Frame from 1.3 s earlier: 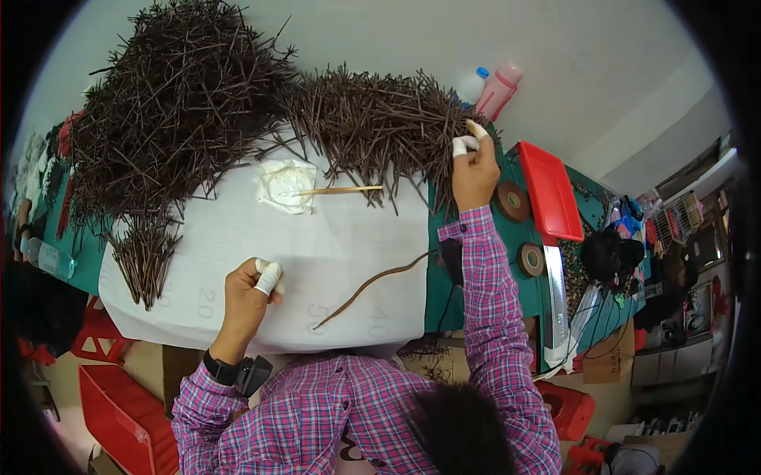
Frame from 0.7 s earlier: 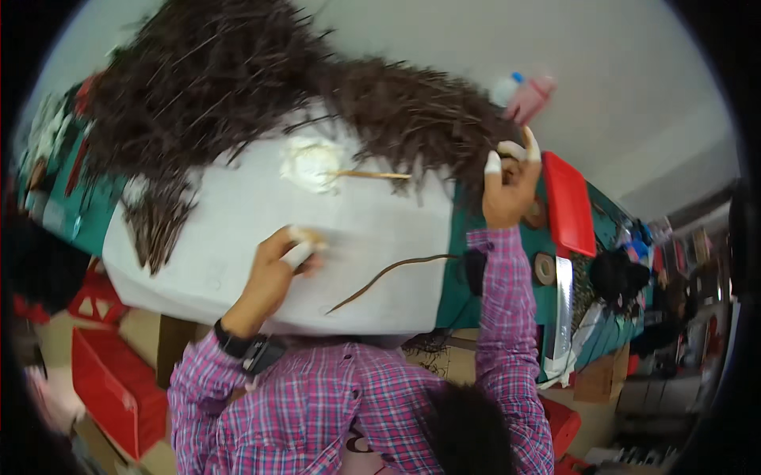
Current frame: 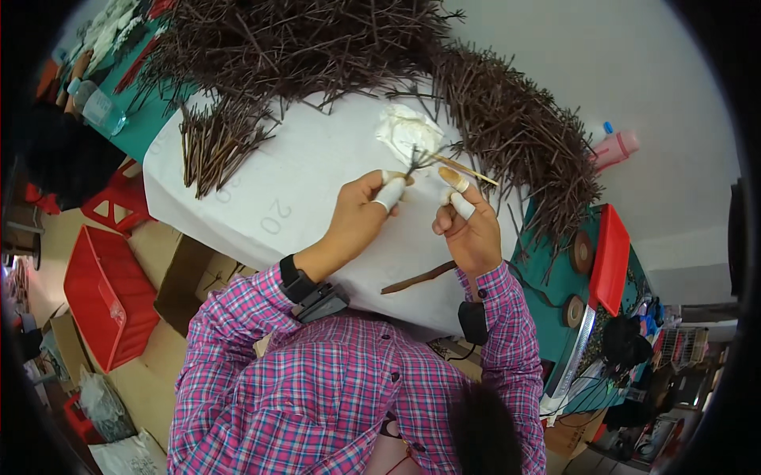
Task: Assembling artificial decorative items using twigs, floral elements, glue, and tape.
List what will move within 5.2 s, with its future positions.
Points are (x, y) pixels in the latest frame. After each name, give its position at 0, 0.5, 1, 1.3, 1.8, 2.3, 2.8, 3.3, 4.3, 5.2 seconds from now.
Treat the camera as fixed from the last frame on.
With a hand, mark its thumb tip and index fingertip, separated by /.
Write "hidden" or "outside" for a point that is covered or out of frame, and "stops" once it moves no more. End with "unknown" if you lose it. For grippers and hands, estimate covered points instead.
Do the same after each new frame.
small branched brown twig: (414, 164) (426, 167) (403, 135) (388, 128) (390, 127) (394, 128) (399, 128) (388, 126) (351, 174) (375, 186)
wooden glue stick: (461, 167) (461, 167) (447, 161) (453, 156) (446, 161) (438, 158) (438, 159) (447, 166) (454, 173) (454, 173)
brown tape strip: (422, 278) (422, 278) (422, 278) (422, 278) (422, 278) (422, 278) (422, 278) (422, 278) (409, 268) (363, 216)
left hand: (398, 188)/(406, 184) (405, 184)/(404, 184) (391, 156)/(399, 161) (380, 150)/(386, 149) (381, 150)/(386, 148) unknown
right hand: (456, 198)/(445, 175) (430, 203)/(423, 180) (471, 175)/(473, 165) (480, 174)/(482, 162) (466, 175)/(467, 163) (465, 175)/(466, 164) (466, 175)/(467, 164) (475, 166)/(474, 155) (418, 276)/(417, 253) (407, 247)/(408, 224)

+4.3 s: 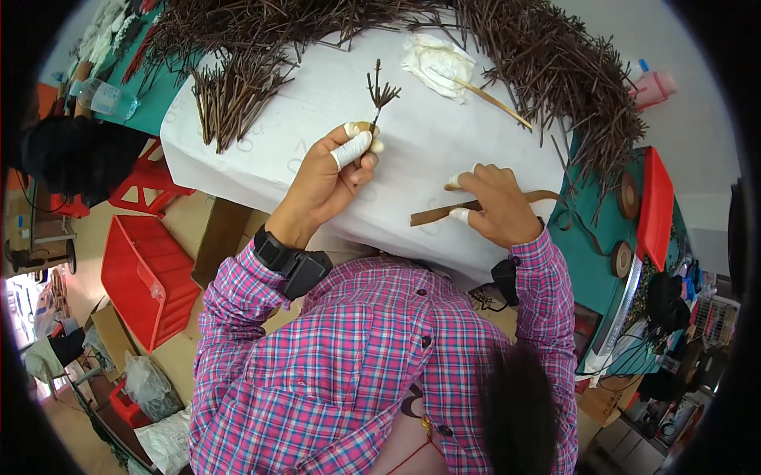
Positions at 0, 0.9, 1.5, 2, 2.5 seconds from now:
small branched brown twig: (379, 101) (408, 113) (280, 99) (280, 92) (292, 98)
brown tape strip: (452, 210) (427, 161) (450, 147) (439, 142) (496, 151)
left hand: (362, 136)/(372, 133) (391, 145)/(399, 140) (273, 113)/(287, 102) (271, 111)/(285, 98) (284, 114)/(300, 102)
right hand: (463, 211)/(460, 186) (449, 177)/(447, 153) (592, 201)/(596, 186) (536, 207)/(545, 191) (526, 216)/(525, 203)

